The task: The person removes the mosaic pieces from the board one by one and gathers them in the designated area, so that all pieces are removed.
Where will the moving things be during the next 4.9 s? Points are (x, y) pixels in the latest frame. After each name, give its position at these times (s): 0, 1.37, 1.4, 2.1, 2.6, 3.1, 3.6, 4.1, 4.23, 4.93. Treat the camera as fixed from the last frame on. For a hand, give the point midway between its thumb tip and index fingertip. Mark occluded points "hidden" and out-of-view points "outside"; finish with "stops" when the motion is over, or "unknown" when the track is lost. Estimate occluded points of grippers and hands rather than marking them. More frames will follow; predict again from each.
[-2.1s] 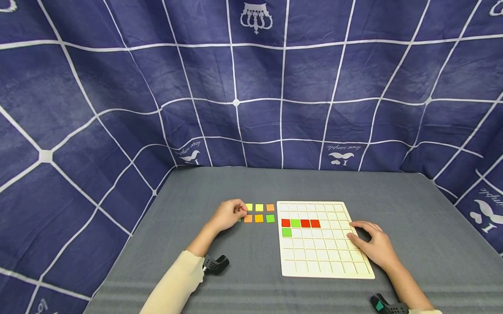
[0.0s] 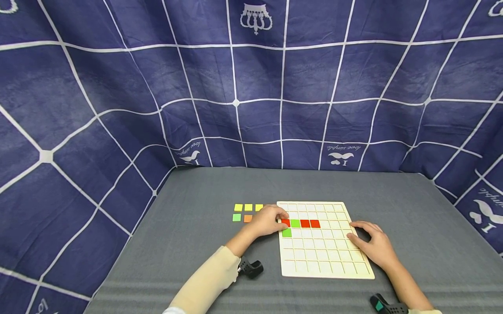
red square mosaic tile: (286, 223) (281, 221) (281, 221) (273, 225) (272, 229) stops
left hand: (286, 226) (280, 222) (280, 223) (272, 225) (272, 229) (272, 229) (279, 226) (286, 225) (288, 225) (296, 226)

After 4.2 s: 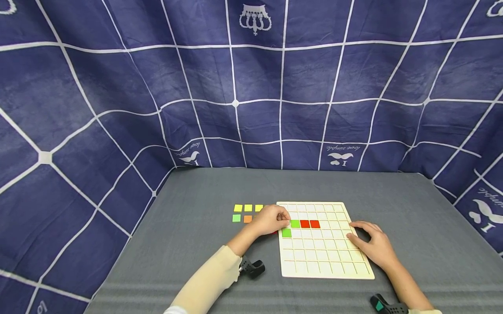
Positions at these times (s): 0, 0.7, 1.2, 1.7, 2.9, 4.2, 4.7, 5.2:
green square mosaic tile: (295, 224) (295, 224) (295, 223) (295, 223) (281, 222) (261, 227) stops
left hand: (288, 225) (296, 226) (296, 226) (298, 225) (281, 221) (261, 227) (258, 230) (267, 228)

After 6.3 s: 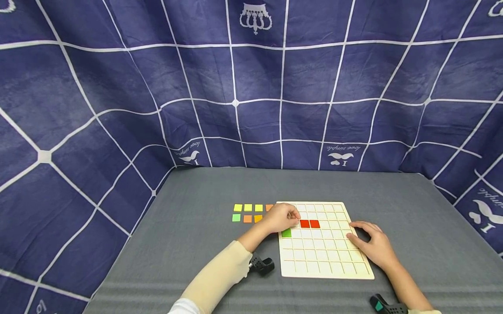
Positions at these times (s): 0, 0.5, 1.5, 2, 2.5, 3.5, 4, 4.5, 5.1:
red square mosaic tile: (305, 224) (305, 224) (306, 224) (302, 223) (293, 225) (269, 227) (255, 229) (248, 231) (247, 232)
left hand: (298, 223) (302, 226) (304, 225) (301, 224) (291, 225) (264, 227) (251, 229) (243, 231) (242, 232)

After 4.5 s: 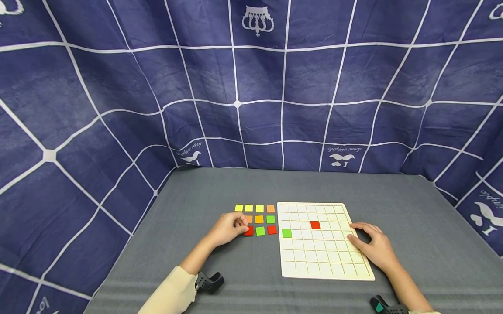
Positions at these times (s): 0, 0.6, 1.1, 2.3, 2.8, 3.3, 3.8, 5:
left hand: (244, 231) (243, 232) (245, 231) (285, 228) (309, 226) (316, 226) (316, 229) (310, 222)

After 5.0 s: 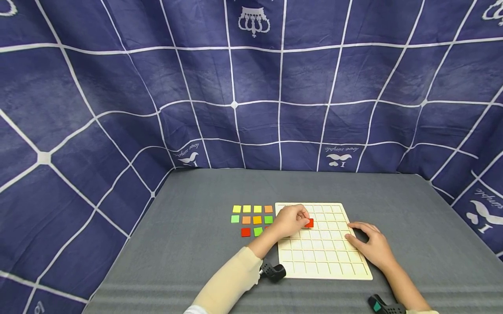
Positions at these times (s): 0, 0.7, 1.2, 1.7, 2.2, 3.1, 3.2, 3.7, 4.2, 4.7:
red square mosaic tile: (310, 223) (297, 224) (289, 223) (276, 221) (268, 222) (255, 221) (254, 221) (247, 221) (236, 230) (234, 231)
left hand: (308, 222) (295, 223) (286, 222) (272, 222) (265, 221) (251, 220) (250, 220) (242, 221) (232, 229) (231, 230)

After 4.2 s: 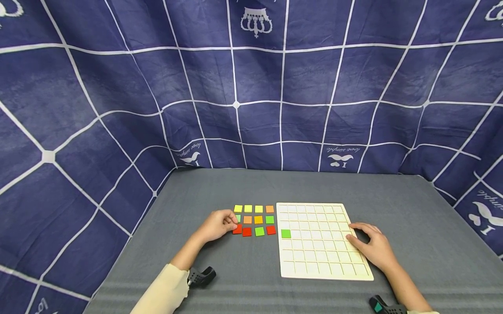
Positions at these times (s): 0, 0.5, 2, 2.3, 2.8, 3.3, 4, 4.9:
green square mosaic tile: (286, 234) (286, 234) (286, 234) (286, 234) (286, 233) (286, 233) (284, 232) (270, 237)
left hand: (233, 228) (232, 230) (282, 233) (287, 237) (288, 238) (289, 237) (286, 232) (272, 236)

